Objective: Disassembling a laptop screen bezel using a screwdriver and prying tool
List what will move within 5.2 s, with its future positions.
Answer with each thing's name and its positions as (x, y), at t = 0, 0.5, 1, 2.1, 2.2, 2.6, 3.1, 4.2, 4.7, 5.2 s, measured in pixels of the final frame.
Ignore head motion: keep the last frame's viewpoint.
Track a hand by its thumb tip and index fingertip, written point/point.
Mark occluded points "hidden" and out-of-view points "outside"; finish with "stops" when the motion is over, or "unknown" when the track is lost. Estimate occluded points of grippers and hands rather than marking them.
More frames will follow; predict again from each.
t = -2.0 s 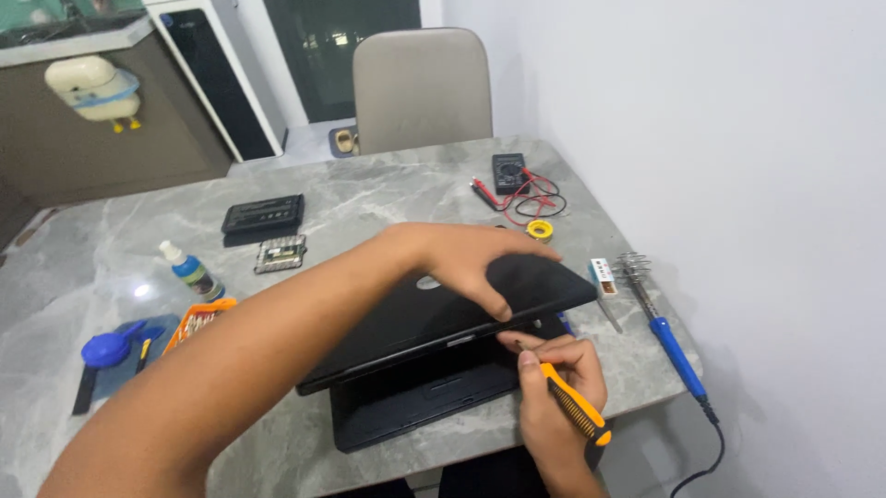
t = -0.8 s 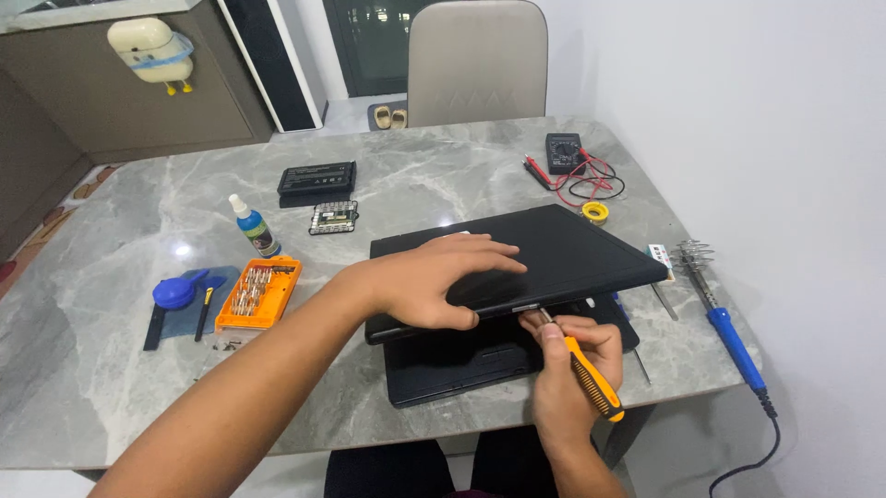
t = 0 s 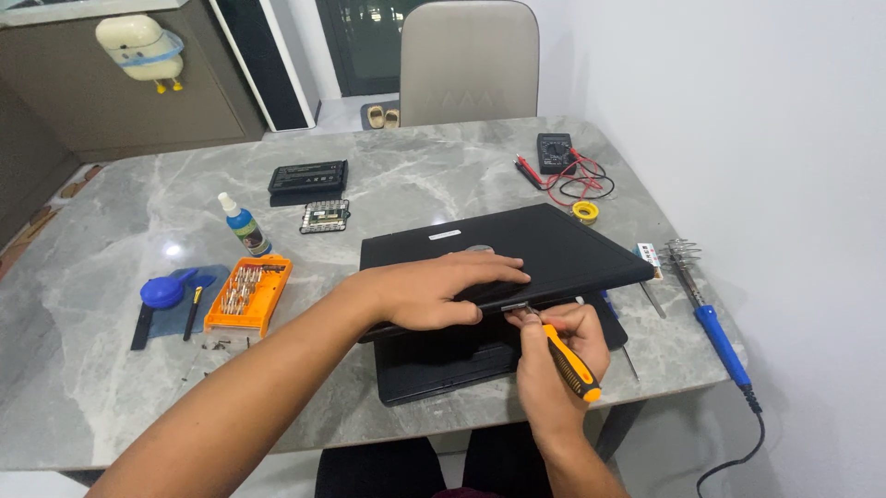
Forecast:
black laptop: (500, 303) (501, 301) (495, 303) (488, 297) (482, 286) (463, 239) (455, 225) (458, 216) stops
orange and black screwdriver: (566, 358) (578, 358) (554, 360) (544, 302) (538, 268) (507, 154) (486, 128) (476, 122) (474, 126) (485, 136)
left hand: (469, 314)/(522, 279) (436, 324)/(464, 275) (381, 337)/(356, 298) (505, 413)/(478, 362) stops
right hand: (530, 313)/(543, 332) (541, 317)/(553, 324) (557, 310)/(550, 299) (536, 268)/(550, 252) (532, 221)/(544, 212) (502, 101)/(506, 105) (478, 84)/(492, 68) (456, 104)/(484, 90) (450, 109)/(485, 93) (462, 105)/(478, 90)

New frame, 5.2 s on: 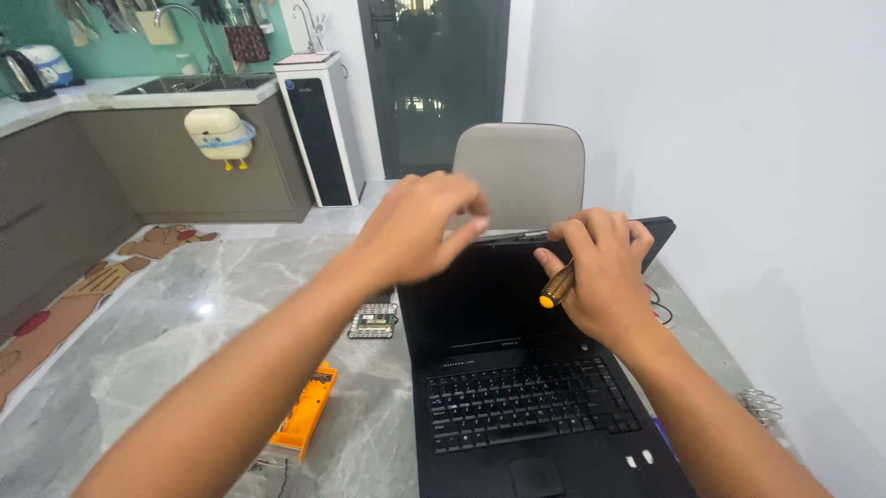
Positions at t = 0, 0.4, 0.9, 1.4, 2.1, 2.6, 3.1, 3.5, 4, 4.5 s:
black laptop: (523, 360) (532, 376) (534, 386) (529, 401) (534, 399) stops
orange and black screwdriver: (559, 285) (548, 286) (509, 265) (510, 229) (509, 224) (499, 219) (501, 219) (500, 219) (501, 220) (504, 225)
left hand: (487, 229)/(485, 220) (491, 295)/(491, 243) (478, 259)/(480, 240) (481, 256)/(481, 251) (425, 259)/(415, 247) (426, 262)/(409, 249) (406, 273)/(382, 258) (414, 291)/(390, 279) (418, 283)/(393, 285) (422, 270)/(393, 267)
right hand: (537, 254)/(555, 242) (533, 257)/(547, 244) (496, 243)/(496, 243) (489, 233)/(501, 239) (486, 229)/(500, 234) (484, 223)/(498, 224) (489, 227)/(498, 225) stops

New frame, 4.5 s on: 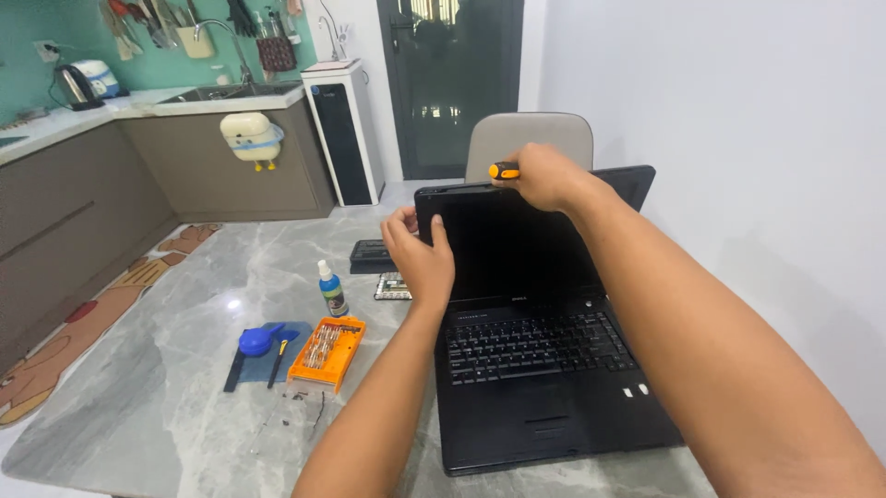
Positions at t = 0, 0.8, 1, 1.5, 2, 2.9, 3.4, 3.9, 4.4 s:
black laptop: (533, 317) (530, 316) (527, 312) (525, 324) (482, 345) (503, 346) (528, 339) (521, 342) (511, 337)
orange and black screwdriver: (507, 172) (514, 173) (582, 223) (605, 367) (621, 469) (656, 358) (670, 416) (655, 445) (655, 445)
left hand: (439, 221)/(415, 216) (434, 228)/(411, 215) (437, 249)/(407, 231) (447, 320)/(436, 301) (409, 387)/(396, 365) (444, 463)/(433, 428) (475, 454)/(455, 400) (483, 341)/(492, 300) (490, 350)/(499, 286)
right hand: (499, 182)/(503, 184) (504, 179)/(506, 182) (566, 204)/(553, 187) (614, 483)/(607, 453) (614, 459)/(594, 421) (631, 369)/(657, 368) (666, 420)/(678, 406) (491, 386)/(507, 311) (485, 356)/(501, 292)

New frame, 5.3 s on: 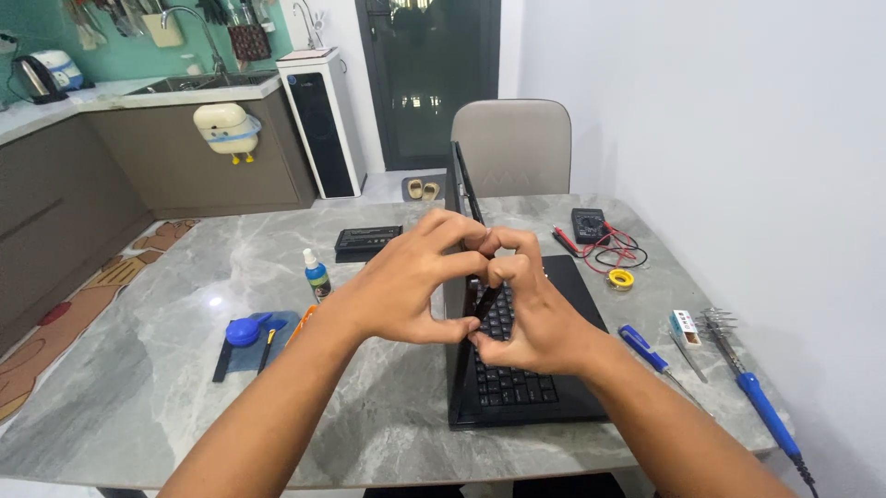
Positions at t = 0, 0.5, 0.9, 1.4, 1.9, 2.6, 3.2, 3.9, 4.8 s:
left hand: (475, 325)/(484, 277) (478, 318)/(489, 276) (474, 316)/(479, 275) (470, 314)/(470, 273) (459, 317)/(460, 278) (461, 313)/(461, 277) (455, 311)/(451, 273) (465, 307)/(455, 252) (469, 308)/(470, 252)
right hand: (477, 331)/(493, 289) (480, 323)/(503, 284) (478, 317)/(497, 282) (472, 345)/(469, 344) (467, 343)/(454, 347) (454, 351)/(456, 348) (446, 350)/(459, 324) (450, 349)/(462, 324) (454, 382)/(461, 363)

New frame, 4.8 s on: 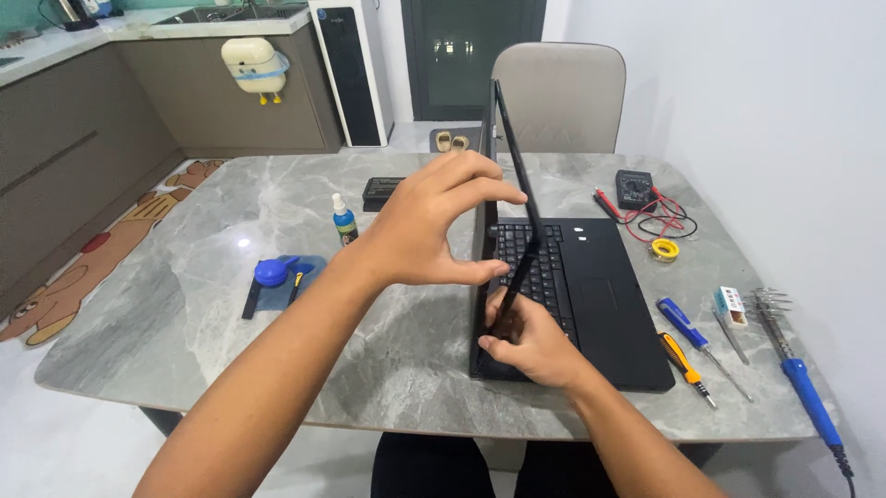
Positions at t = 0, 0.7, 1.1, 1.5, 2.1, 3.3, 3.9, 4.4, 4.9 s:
orange and black screwdriver: (685, 367) (685, 367) (685, 367) (685, 356) (684, 347) (367, 453) (330, 346) (360, 336) (377, 325)
blue-handled screwdriver: (695, 336) (695, 336) (695, 336) (695, 336) (691, 328) (363, 433) (330, 341) (363, 320) (367, 329)
left hand: (512, 265)/(521, 202) (504, 263)/(515, 198) (507, 267)/(515, 207) (505, 309)/(487, 221) (508, 393)/(445, 319) (405, 455)/(396, 412) (365, 353)/(339, 320) (384, 342)/(369, 315) (384, 343)/(359, 307)
right hand: (481, 340)/(489, 321) (483, 355)/(477, 329) (482, 359)/(483, 331) (599, 343)/(602, 312) (672, 355)/(690, 319) (392, 465)/(390, 419) (379, 348)/(356, 308) (397, 337)/(376, 318) (471, 404)/(454, 394)

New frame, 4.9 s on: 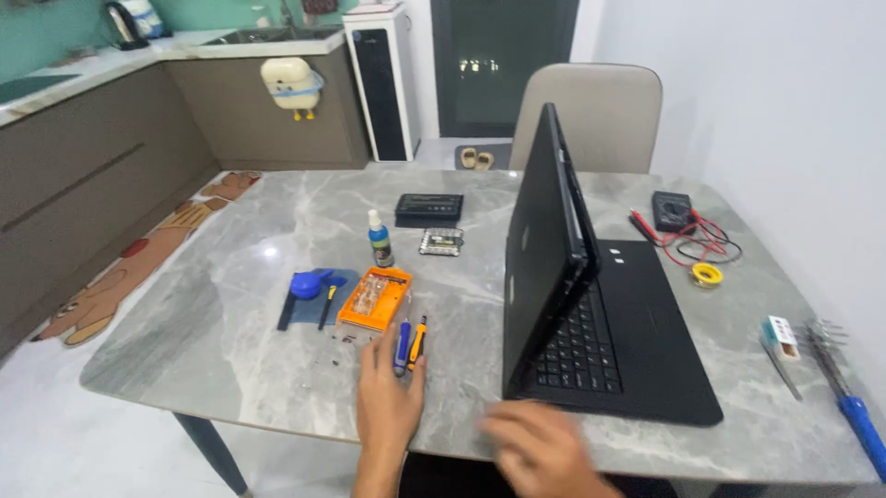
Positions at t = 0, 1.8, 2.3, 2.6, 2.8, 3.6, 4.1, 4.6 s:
black laptop: (581, 290) (554, 328) (552, 326) (567, 317) (574, 309) (593, 291) (629, 298) (606, 307)
orange and black screwdriver: (417, 343) (432, 352) (432, 352) (432, 352) (432, 352) (432, 352) hidden hidden
right hand: (510, 429)/(492, 417) (615, 281)/(637, 294) (641, 301)/(663, 321) (689, 340)/(712, 355) (693, 350)/(717, 368) (688, 402)/(696, 406) (593, 448)/(628, 440) (556, 447)/(559, 429)

